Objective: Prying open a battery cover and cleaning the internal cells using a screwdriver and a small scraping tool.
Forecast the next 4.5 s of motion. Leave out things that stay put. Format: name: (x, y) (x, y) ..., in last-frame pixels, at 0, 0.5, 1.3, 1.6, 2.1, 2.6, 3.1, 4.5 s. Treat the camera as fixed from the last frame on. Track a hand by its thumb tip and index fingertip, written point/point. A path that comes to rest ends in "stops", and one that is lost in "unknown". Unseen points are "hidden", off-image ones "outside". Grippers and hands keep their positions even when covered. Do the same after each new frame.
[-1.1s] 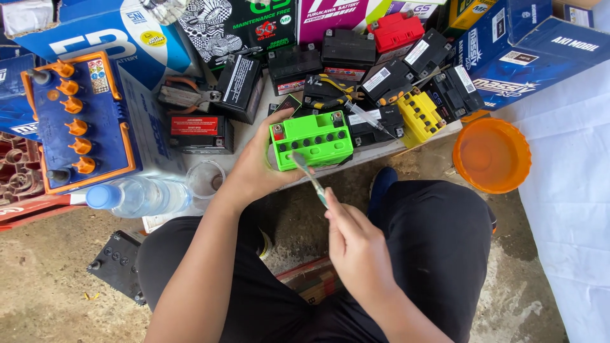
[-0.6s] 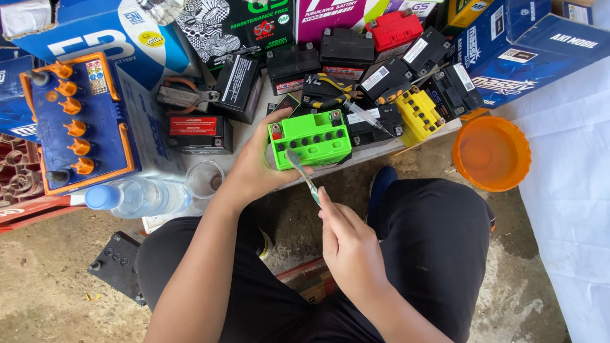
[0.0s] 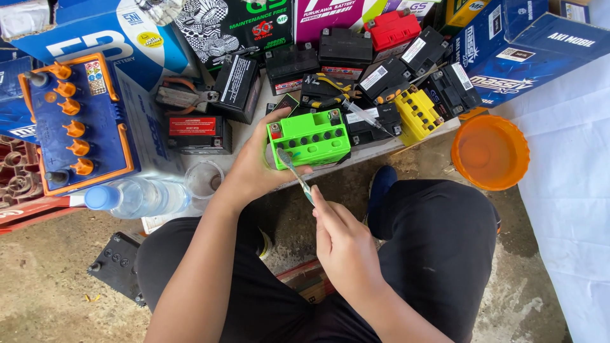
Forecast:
white and green toothbrush: (301, 180) (302, 179) (309, 173) (315, 169) (349, 164) (358, 167) (343, 167) (351, 165)
right hand: (319, 216)/(313, 190) (323, 217)/(315, 190) (333, 211)/(324, 181) (336, 210)/(326, 178) (366, 208)/(360, 176) (374, 206)/(370, 178) (363, 213)/(358, 180) (365, 209)/(362, 177)

